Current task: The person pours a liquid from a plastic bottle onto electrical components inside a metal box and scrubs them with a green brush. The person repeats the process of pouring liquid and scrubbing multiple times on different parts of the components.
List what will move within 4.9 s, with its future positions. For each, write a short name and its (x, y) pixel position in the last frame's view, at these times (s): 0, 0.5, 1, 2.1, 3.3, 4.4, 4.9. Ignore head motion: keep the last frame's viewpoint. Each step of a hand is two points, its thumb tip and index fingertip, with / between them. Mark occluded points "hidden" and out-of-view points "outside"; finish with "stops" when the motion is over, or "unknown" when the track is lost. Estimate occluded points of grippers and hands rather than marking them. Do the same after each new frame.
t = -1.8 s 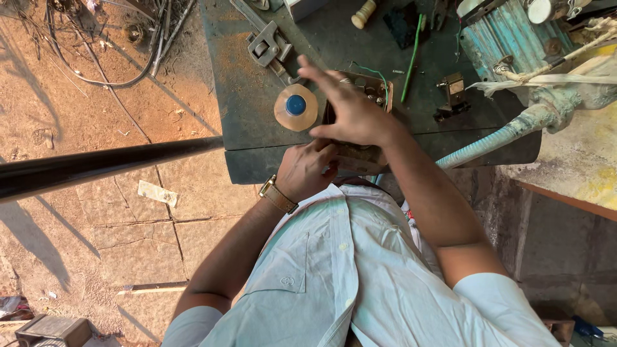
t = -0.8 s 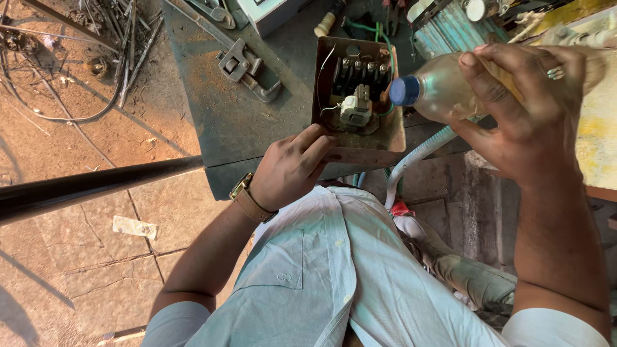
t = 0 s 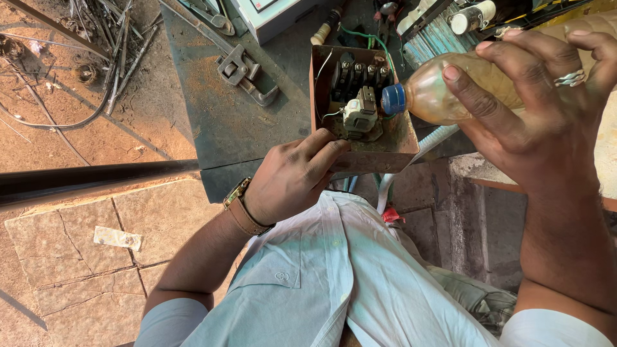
plastic bottle with blue cap: (496, 79) (496, 84) (505, 85) (508, 100) (526, 101) (514, 85) (520, 69)
rusty metal box with electrical components: (362, 106) (363, 106) (366, 96) (371, 92) (373, 99) (376, 118) (384, 126)
left hand: (332, 172)/(344, 144) (331, 172)/(345, 145) (335, 166)/(347, 145) (337, 168)/(349, 149) (333, 173)/(347, 159) (334, 191)/(354, 174) (339, 197)/(360, 181)
right hand: (470, 109)/(450, 81) (470, 110)/(443, 82) (477, 112)/(454, 85) (467, 130)/(443, 105) (486, 121)/(466, 90) (483, 105)/(463, 75) (504, 91)/(474, 59)

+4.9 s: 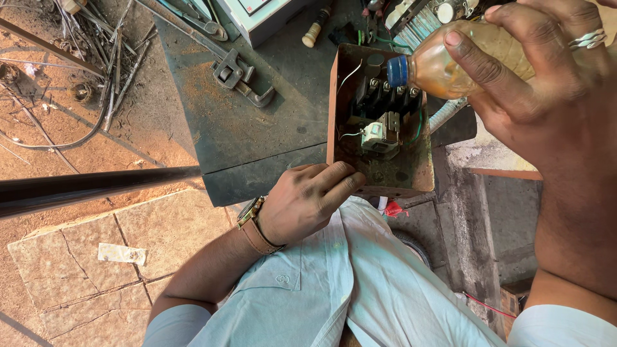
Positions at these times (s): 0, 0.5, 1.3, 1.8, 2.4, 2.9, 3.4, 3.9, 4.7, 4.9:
plastic bottle with blue cap: (506, 54) (507, 56) (522, 53) (524, 51) (531, 61) (537, 55) (532, 64) (554, 62) (549, 64) (548, 65)
left hand: (340, 192)/(360, 175) (341, 192)/(363, 174) (340, 187)/(358, 168) (341, 188)/(361, 170) (340, 185)/(360, 168) (339, 185)/(358, 168) (338, 182)/(356, 168) (336, 184)/(353, 168) (333, 186)/(349, 173) (331, 188)/(346, 173)
right hand: (493, 78)/(461, 47) (474, 77)/(451, 42) (492, 89)/(478, 46) (493, 84)/(475, 41) (507, 92)/(490, 49) (514, 89)/(503, 49) (494, 93)/(480, 49) (529, 90)/(515, 53) (530, 83)/(502, 46) (521, 86)/(503, 49)

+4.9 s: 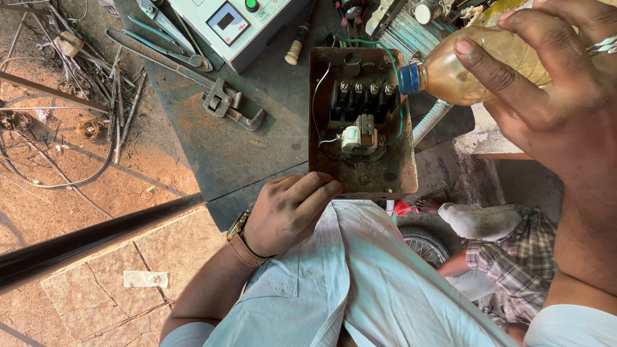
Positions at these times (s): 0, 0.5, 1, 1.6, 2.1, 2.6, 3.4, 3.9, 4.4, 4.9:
plastic bottle with blue cap: (516, 60) (507, 76) (505, 83) (501, 85) (496, 84) (379, 120) (385, 127) (387, 126) (380, 122) (445, 74)
rusty metal box with electrical components: (362, 122) (359, 121) (358, 123) (356, 125) (354, 127) (307, 126) (290, 134) (294, 135) (294, 133) (320, 110)
left hand: (325, 200)/(337, 185) (325, 200)/(336, 184) (323, 204)/(335, 187) (321, 204)/(333, 188) (317, 202)/(330, 187) (294, 177)/(302, 164) (263, 179)/(269, 156) (269, 175)/(247, 131) (281, 142)/(264, 135) (307, 134)/(286, 134)
right hand: (496, 80)/(467, 51) (474, 88)/(446, 61) (472, 91)/(446, 67) (466, 95)/(440, 71) (461, 113)/(446, 73) (366, 143)/(393, 89) (374, 145)/(401, 96) (375, 145)/(403, 95) (362, 147)/(394, 87) (427, 103)/(392, 78)

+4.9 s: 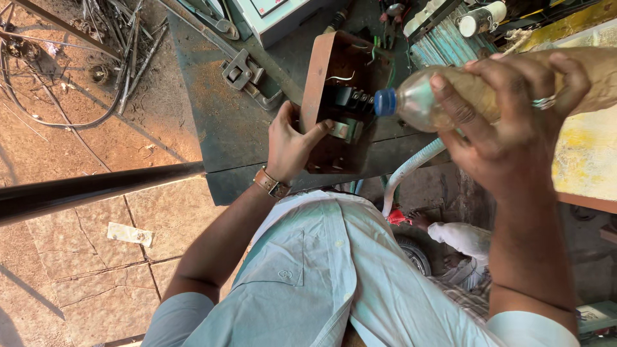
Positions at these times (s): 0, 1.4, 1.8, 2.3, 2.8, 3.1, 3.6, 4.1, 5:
plastic bottle with blue cap: (487, 92) (493, 73) (496, 77) (528, 78) (522, 79) (517, 80) (514, 83) (525, 91) (538, 106)
rusty metal box with electrical components: (345, 102) (362, 116) (365, 116) (370, 130) (371, 134) stops
left hand: (328, 124)/(306, 120) (343, 141)/(320, 135) (336, 145)/(321, 132) (332, 159)/(331, 138) (331, 162)/(332, 141) (332, 163)/(332, 142) (330, 164)/(331, 143) (326, 163)/(322, 146) (325, 162)/(321, 144)
right hand: (459, 117)/(434, 85) (469, 84)/(434, 66) (476, 102)/(442, 78) (498, 103)/(471, 66) (486, 103)/(446, 69) (486, 105)/(441, 75) (474, 104)/(442, 77) (497, 118)/(457, 88) (501, 127)/(470, 98)

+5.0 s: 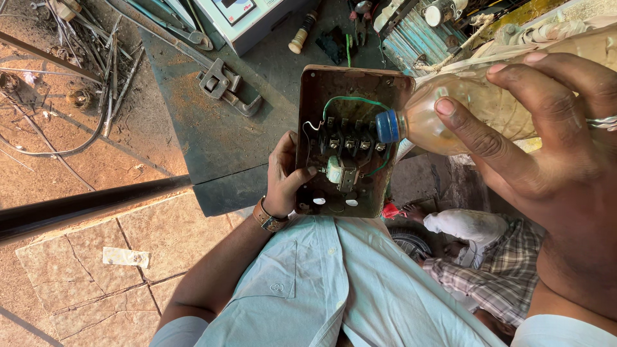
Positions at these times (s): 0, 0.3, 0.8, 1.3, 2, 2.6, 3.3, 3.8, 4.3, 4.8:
plastic bottle with blue cap: (501, 104) (500, 103) (497, 102) (515, 110) (518, 107) (522, 109) (527, 113) (522, 107) (438, 93) (310, 64)
rusty metal box with electrical components: (351, 142) (351, 142) (349, 146) (341, 142) (338, 149) (338, 149) (332, 147) (330, 147) (292, 142) (230, 174)
left hand: (310, 170)/(305, 152) (310, 170)/(306, 153) (310, 173)/(304, 157) (304, 170)/(300, 154) (303, 173)/(299, 160) (303, 173)/(303, 155) (297, 163)/(313, 147) (298, 162)/(310, 150) (264, 165)/(269, 148) (211, 185)/(196, 168)
right hand: (472, 125)/(437, 101) (470, 128)/(435, 103) (462, 127)/(433, 102) (482, 126)/(447, 101) (466, 127)/(439, 102) (468, 130)/(437, 107) (467, 139)/(438, 112) (455, 126)/(428, 110) (401, 128)/(424, 61) (301, 85)/(327, 30)

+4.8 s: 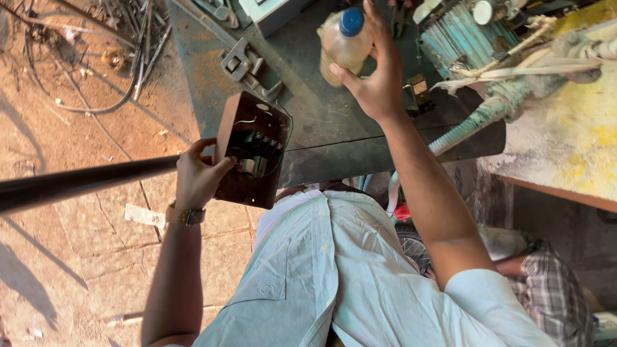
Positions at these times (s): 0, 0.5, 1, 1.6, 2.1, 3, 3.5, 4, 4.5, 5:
plastic bottle with blue cap: (344, 46) (301, 37) (313, 52) stops
rusty metal box with electrical components: (251, 150) (247, 155) (245, 137) (256, 125) (283, 129) (328, 117) (343, 115) (317, 104) (321, 99) (333, 97)
green toothbrush: (411, 45) (411, 45) (377, 53) (364, 88) (367, 126) (326, 159) (327, 166) (326, 179) (313, 183) (312, 159)
left hand: (231, 160)/(219, 141) (239, 145)/(231, 126) (222, 132)/(205, 99) (243, 123)/(221, 79) (285, 129)/(277, 90) (326, 129)/(346, 101) (345, 125)/(358, 85) (335, 110)/(346, 65) (345, 105)/(355, 58) (358, 106)/(362, 61)
right hand: (333, 66)/(368, 9) (291, 55)/outside (363, 64)/(374, 48) (345, 105)/(344, 96) (358, 149)/(358, 132) (329, 173)/(332, 161) (330, 163)/(333, 151) (321, 155)/(322, 145) (328, 144)/(331, 131) (338, 142)/(342, 129)

